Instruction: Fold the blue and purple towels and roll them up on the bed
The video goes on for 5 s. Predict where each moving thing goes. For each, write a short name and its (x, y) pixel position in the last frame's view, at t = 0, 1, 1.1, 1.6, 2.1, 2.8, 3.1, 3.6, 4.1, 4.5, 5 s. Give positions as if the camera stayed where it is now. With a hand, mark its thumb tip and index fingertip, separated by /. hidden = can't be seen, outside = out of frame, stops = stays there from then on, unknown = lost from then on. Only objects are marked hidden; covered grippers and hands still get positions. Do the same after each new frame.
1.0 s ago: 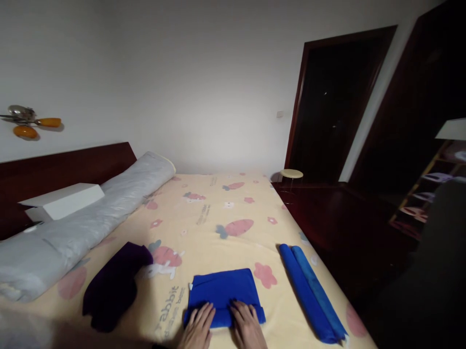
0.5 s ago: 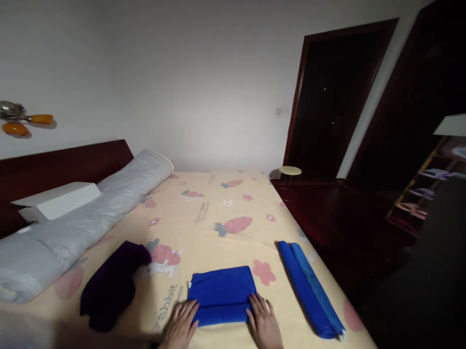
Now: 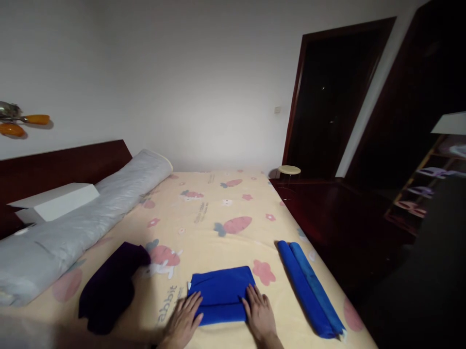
left hand: (201, 315)/(206, 298) (213, 295)/(219, 280) (208, 291)/(209, 277) (214, 298)/(221, 282) (192, 329)/(205, 314) (194, 311)/(203, 298) (197, 313)/(208, 295) (203, 315)/(207, 294) (214, 304)/(217, 292) (208, 297)/(213, 283) (197, 294)/(197, 279)
right hand: (240, 301)/(241, 289) (220, 296)/(216, 281) (230, 287)/(228, 275) (223, 301)/(217, 285) (252, 326)/(242, 309) (244, 307)/(240, 296) (241, 312)/(234, 291) (236, 306)/(236, 288) (228, 297)/(224, 289) (227, 293)/(224, 282) (242, 283)/(244, 274)

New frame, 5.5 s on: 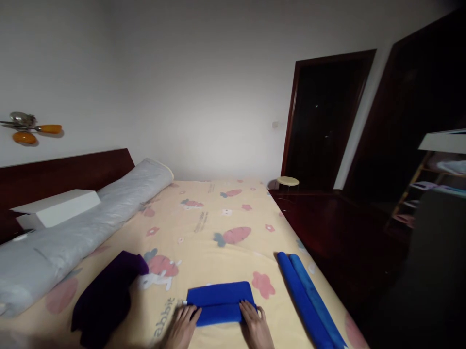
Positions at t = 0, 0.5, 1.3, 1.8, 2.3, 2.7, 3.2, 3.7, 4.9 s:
blue towel: (220, 303) (219, 317) (217, 316) (219, 314) (217, 303) (218, 300) (216, 305) (217, 303) (234, 308)
left hand: (187, 326)/(201, 310) (192, 332)/(199, 316) (200, 337)/(203, 304) (188, 338)/(199, 313) (194, 308)/(198, 297) (188, 313)/(194, 297) (211, 315)/(216, 290) (200, 318)/(203, 295) (232, 335)/(229, 318)
right hand: (249, 323)/(238, 306) (249, 320)/(242, 321) (232, 322)/(230, 298) (250, 323)/(240, 308) (243, 301)/(235, 286) (244, 295)/(239, 285) (216, 313)/(212, 290) (234, 308)/(230, 286) (235, 290)/(227, 286)

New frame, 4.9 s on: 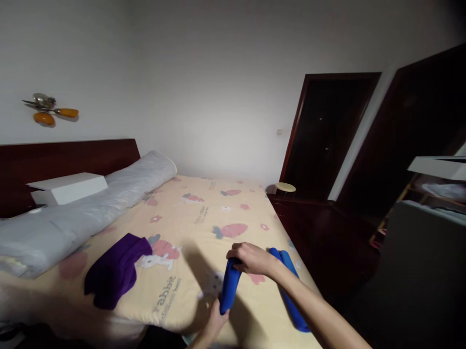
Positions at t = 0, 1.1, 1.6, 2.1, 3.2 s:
blue towel: (230, 285) (247, 300) (271, 277) (270, 264) (273, 281)
left hand: (225, 310)/(222, 298) (235, 348)/(232, 315) outside/(236, 317) outside/(236, 318) outside/(236, 317)
right hand: (236, 266)/(229, 262) (254, 278)/(244, 274) (279, 253)/(269, 249) (280, 289)/(271, 286) (280, 305)/(300, 294)

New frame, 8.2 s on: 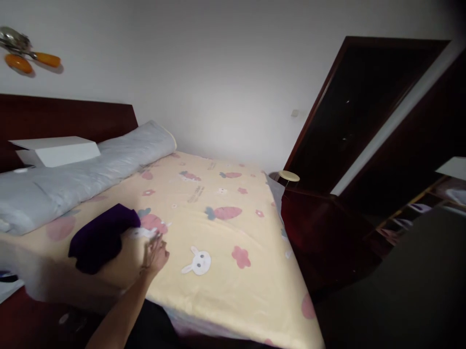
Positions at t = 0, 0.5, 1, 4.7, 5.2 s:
purple towel: (102, 238) (102, 233) (167, 247) (211, 262) (210, 264)
left hand: (164, 251)/(167, 244) (109, 255)/(113, 250) (180, 227)/(182, 223) unknown

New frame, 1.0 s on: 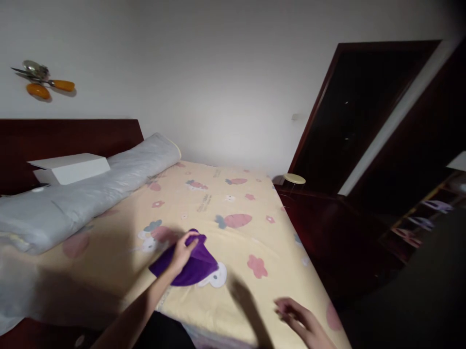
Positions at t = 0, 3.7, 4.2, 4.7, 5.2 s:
purple towel: (186, 261) (226, 273) (226, 275) stops
right hand: (268, 302)/(263, 293) (321, 342)/(330, 348) unknown

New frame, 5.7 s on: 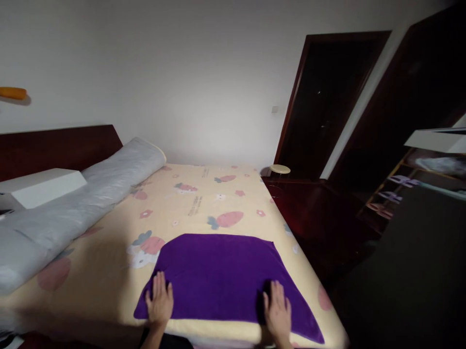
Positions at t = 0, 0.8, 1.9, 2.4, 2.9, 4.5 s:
purple towel: (221, 281) (221, 273) (218, 269) (218, 265) (221, 261) (221, 260)
left hand: (170, 286)/(166, 271) (183, 274)/(186, 260) unknown
right hand: (263, 295)/(267, 281) (251, 277)/(253, 265) (272, 243)/(273, 245) (274, 240)/(274, 243) (269, 245)/(271, 239) (265, 250)/(268, 242)

